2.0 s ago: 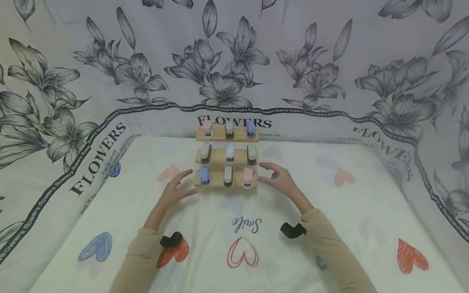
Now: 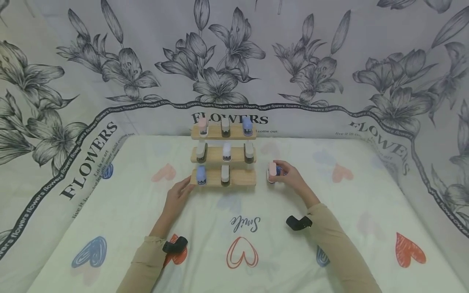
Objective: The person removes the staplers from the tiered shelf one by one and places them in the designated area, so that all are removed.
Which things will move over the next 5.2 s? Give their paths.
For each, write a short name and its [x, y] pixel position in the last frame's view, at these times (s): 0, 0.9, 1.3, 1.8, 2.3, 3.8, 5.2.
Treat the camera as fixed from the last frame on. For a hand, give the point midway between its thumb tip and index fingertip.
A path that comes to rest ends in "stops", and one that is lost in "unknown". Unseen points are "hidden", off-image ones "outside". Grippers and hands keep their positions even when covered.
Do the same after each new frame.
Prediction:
gray mini stapler: [225, 174] [225, 174] [225, 174] [225, 174] [225, 173] [292, 172] [292, 174]
right hand: [267, 169] [268, 165] [237, 177] [222, 172] [220, 172] [288, 171] [225, 181]

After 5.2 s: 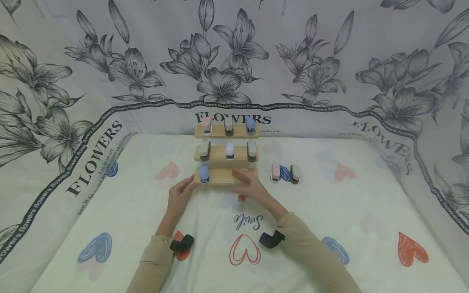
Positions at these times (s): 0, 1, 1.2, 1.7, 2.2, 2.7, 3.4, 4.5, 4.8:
blue mini stapler: [204, 173] [204, 170] [204, 171] [224, 175] [279, 177] [310, 172] stops
right hand: [228, 179] [196, 170] [196, 170] [218, 175] [273, 176] [306, 171] [308, 173] [290, 152] [259, 149]

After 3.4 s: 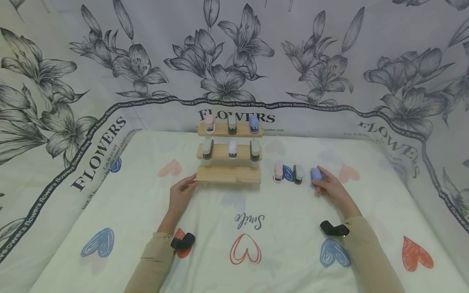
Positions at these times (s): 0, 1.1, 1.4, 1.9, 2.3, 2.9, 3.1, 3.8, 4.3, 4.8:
gray mini stapler: [254, 151] [254, 151] [254, 151] [255, 147] [255, 148] [258, 157] [265, 163] [278, 195] stops
right hand: [312, 174] [294, 152] [262, 148] [252, 147] [251, 145] [254, 153] [259, 160] [272, 194] [275, 197] [274, 174]

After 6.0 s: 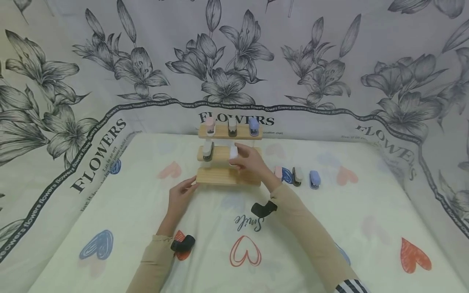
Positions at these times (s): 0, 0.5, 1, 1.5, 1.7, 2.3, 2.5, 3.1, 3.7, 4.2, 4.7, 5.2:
pale lavender mini stapler: [234, 152] [259, 166] [293, 187] [298, 197] [299, 201] stops
gray mini stapler: [208, 150] [208, 150] [208, 150] [208, 150] [208, 150] [208, 150] [208, 150] [208, 150] [208, 147] [211, 155] [236, 163] [254, 173]
right hand: [226, 151] [252, 164] [286, 186] [293, 196] [294, 200] [298, 187] [278, 178] [220, 155] [202, 147] [205, 154] [229, 162] [248, 171]

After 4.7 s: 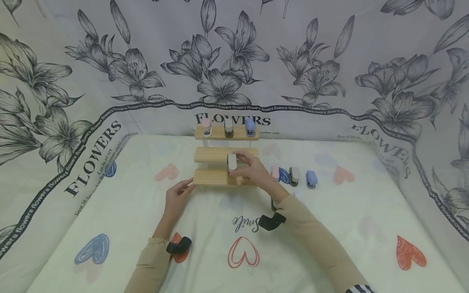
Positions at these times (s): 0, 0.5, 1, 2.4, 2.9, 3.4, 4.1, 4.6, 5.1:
gray mini stapler: [232, 164] [251, 174] [278, 185] [319, 202] stops
blue mini stapler: [250, 126] [250, 126] [250, 126] [250, 126] [250, 126] [250, 126] [250, 126] [249, 134] [254, 146]
right hand: [225, 163] [245, 172] [274, 184] [317, 200] [316, 202] [294, 163] [244, 126] [244, 133] [249, 143]

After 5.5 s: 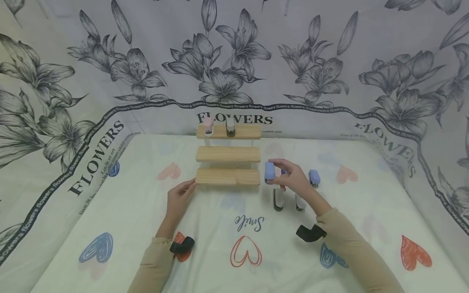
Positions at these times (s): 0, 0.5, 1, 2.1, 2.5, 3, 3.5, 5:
blue mini stapler: [270, 172] [283, 211] [282, 221] stops
right hand: [264, 170] [279, 211] [278, 221] [274, 228] [275, 226] [279, 224] [267, 167] [226, 123]

